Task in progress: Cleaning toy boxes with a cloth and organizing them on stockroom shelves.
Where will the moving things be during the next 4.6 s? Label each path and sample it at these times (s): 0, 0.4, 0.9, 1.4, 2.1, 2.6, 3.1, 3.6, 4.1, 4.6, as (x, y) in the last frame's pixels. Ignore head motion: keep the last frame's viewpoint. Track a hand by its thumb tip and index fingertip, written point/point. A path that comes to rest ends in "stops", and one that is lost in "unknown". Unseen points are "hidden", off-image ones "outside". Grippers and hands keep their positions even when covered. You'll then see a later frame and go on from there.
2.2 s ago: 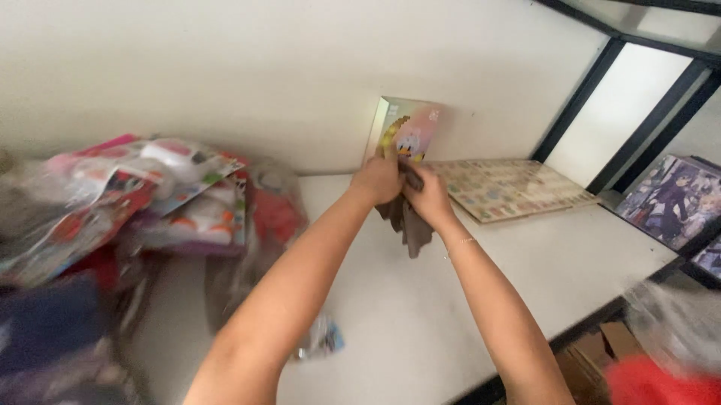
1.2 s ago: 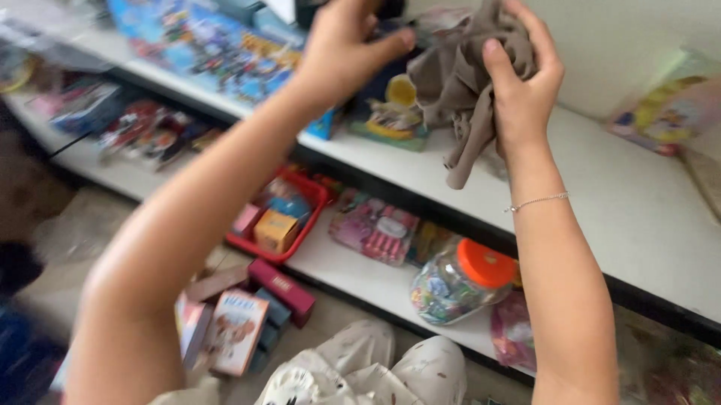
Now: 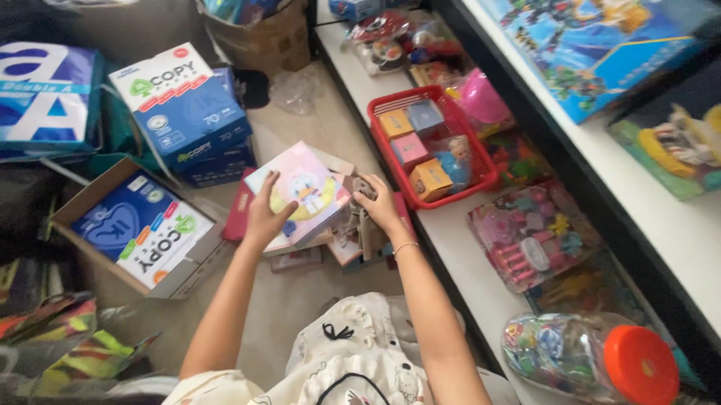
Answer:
gray-brown cloth: (363, 219) (348, 230) (348, 251) (414, 221) outside outside outside outside outside outside
pastel duck-on-moon toy box: (299, 194) (299, 190) (311, 196) (360, 142) outside outside outside outside outside outside
left hand: (296, 204)/(276, 171) (296, 219)/(266, 188) (292, 214)/(273, 201) (337, 179)/(319, 153) outside outside outside outside outside outside
right hand: (355, 193)/(360, 173) (346, 204)/(353, 179) (343, 220)/(345, 214) (414, 199)/(425, 171) outside outside outside outside outside outside

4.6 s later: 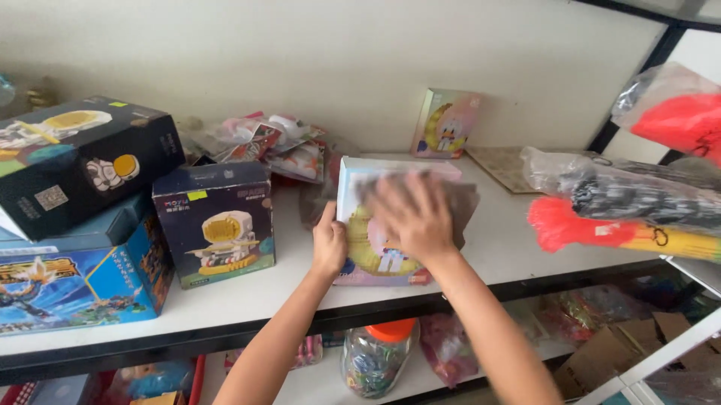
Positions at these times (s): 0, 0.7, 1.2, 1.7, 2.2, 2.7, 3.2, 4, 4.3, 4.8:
gray-brown cloth: (445, 202) (426, 195) (430, 196) (452, 198) (437, 203) (432, 252) (423, 272) (438, 225) (449, 232) (460, 252)
left hand: (341, 216)/(347, 205) (369, 224)/(352, 209) (366, 227)/(349, 213) (368, 226)/(350, 215) (367, 227)/(347, 216) (366, 228)/(348, 217) (365, 224)/(345, 216) (348, 224)/(343, 211) (351, 219)/(340, 208) (375, 222)/(313, 163)
right hand: (370, 231)/(360, 205) (354, 175)/(356, 168) (364, 167)/(365, 171) (383, 168)/(386, 169) (445, 172)/(445, 170) (460, 202)/(445, 210) (446, 222)/(435, 230) (384, 214)/(384, 198) (393, 238)/(389, 229) (407, 227)/(423, 175)

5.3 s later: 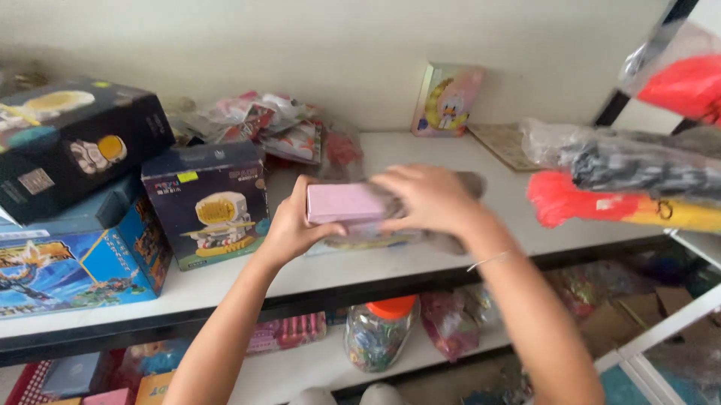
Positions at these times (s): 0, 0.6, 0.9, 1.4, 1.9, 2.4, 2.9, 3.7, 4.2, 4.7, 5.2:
gray-brown cloth: (451, 208) (452, 212) (437, 224) (440, 230) (465, 220) (426, 253) (413, 257) (457, 261) (448, 248) (466, 277) (434, 231)
pastel duck-on-moon toy box: (366, 216) (362, 223) (370, 220) (371, 220) (386, 251) (382, 272) (390, 268) (382, 266) (386, 267) (396, 260) (385, 266)
left hand: (349, 233)/(322, 187) (348, 227)/(315, 188) (346, 210)/(313, 186) (343, 205)/(315, 181) (331, 269)/(317, 236) (356, 295)/(331, 246) (357, 285)/(328, 239) (347, 281)/(334, 242) (363, 287)/(338, 242) (369, 315)/(339, 240) (368, 315)/(339, 244)
right hand: (379, 234)/(372, 179) (378, 213)/(386, 175) (460, 175)/(438, 167) (441, 189)/(433, 180) (475, 173)/(455, 182) (354, 245)/(352, 231) (349, 273)/(335, 246) (397, 260)/(403, 271) (377, 238)/(378, 227) (422, 243)/(417, 226) (362, 224)/(366, 219)

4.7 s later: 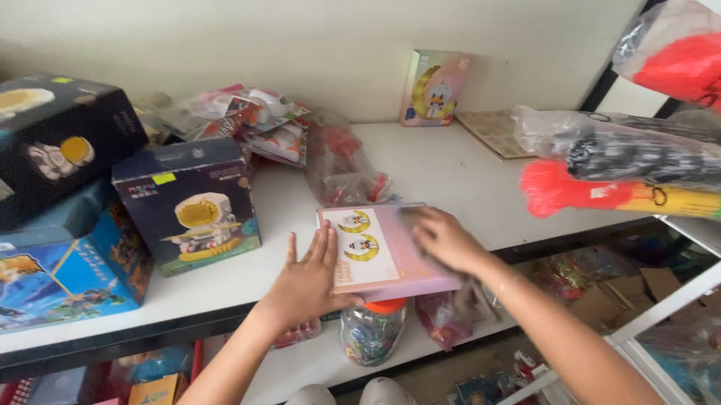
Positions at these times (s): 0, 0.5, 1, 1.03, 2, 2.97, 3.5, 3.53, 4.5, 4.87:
gray-brown cloth: (456, 264) (423, 219) (441, 237) (441, 237) (479, 237) (472, 241) (469, 217) (469, 216) (472, 178) (473, 179)
pastel duck-on-moon toy box: (385, 250) (360, 257) (351, 261) (355, 262) (441, 208) (471, 152) (463, 129) (462, 127) (440, 106) (439, 106)
left hand: (360, 307)/(326, 232) (359, 307)/(326, 235) (349, 318)/(336, 236) (343, 317)/(336, 239) (403, 199)/(391, 173) (448, 180)/(422, 152) (428, 184)/(415, 152) (429, 185)/(416, 153) (438, 194)/(436, 193) (442, 205)/(438, 202)
right hand: (411, 231)/(406, 215) (349, 214)/(354, 209) (379, 240)/(385, 215) (379, 239)/(385, 214) (480, 179)/(485, 159) (424, 210)/(490, 167) (425, 191)/(481, 154) (427, 189)/(481, 153) (431, 160)/(475, 129) (431, 160)/(471, 129)

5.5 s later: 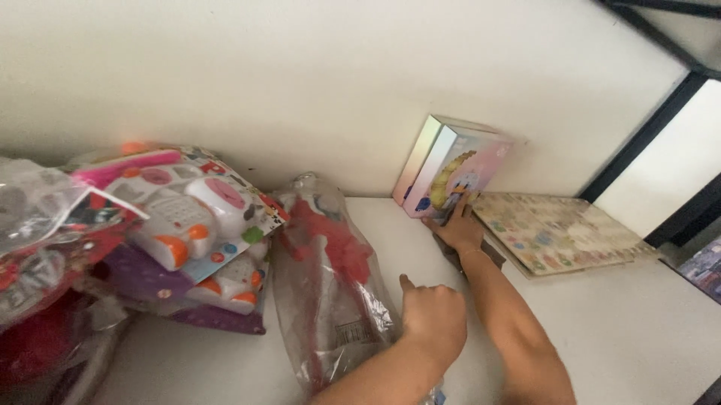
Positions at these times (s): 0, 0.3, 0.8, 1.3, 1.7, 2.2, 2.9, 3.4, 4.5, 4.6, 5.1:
gray-brown cloth: (467, 250) (460, 266) (455, 300) (373, 404) hidden hidden outside hidden (502, 385) (498, 342) outside
pastel duck-on-moon toy box: (460, 174) (461, 153) stops
pastel duck-on-moon toy box: hidden hidden hidden hidden hidden hidden hidden hidden outside outside (328, 394)
left hand: (446, 319)/(440, 314) (436, 284)/(432, 280) (416, 238)/(405, 220) (270, 394)/(199, 257) unknown
right hand: (423, 222)/(471, 193) (428, 240)/(439, 217) (457, 232)/(473, 217) (408, 300)/(409, 232) unknown

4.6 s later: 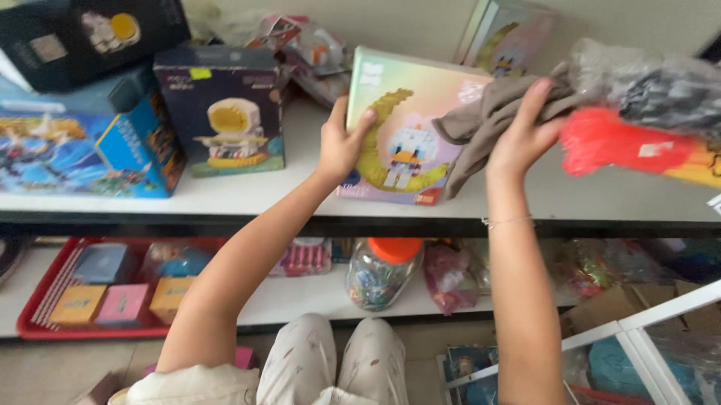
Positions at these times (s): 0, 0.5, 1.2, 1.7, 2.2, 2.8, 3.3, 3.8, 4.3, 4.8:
gray-brown cloth: (490, 121) (454, 175) (487, 129) (464, 169) (426, 89) (459, 102) (421, 197) (437, 187) (437, 171) (364, 221)
pastel duck-on-moon toy box: (411, 129) (410, 124) (395, 128) (400, 129) (385, 128) (389, 128) (384, 126) (391, 133) (393, 133) (387, 123)
left hand: (375, 111)/(364, 102) (356, 106)/(358, 95) (343, 111)/(355, 96) (366, 118)/(356, 101) (366, 127)/(346, 98) (368, 126)/(345, 100) (364, 117)/(343, 99) (369, 126)/(348, 103) (368, 126)/(348, 103) (393, 168)/(370, 90)
right hand: (539, 87)/(574, 74) (383, 169)/(372, 148) (390, 131)/(375, 108) (401, 177)/(390, 156) (350, 46)/(356, 59) (389, 59)/(395, 51) (450, 148)/(437, 146) (476, 133)/(464, 131) (461, 120)/(472, 107) (370, 194)/(387, 173)

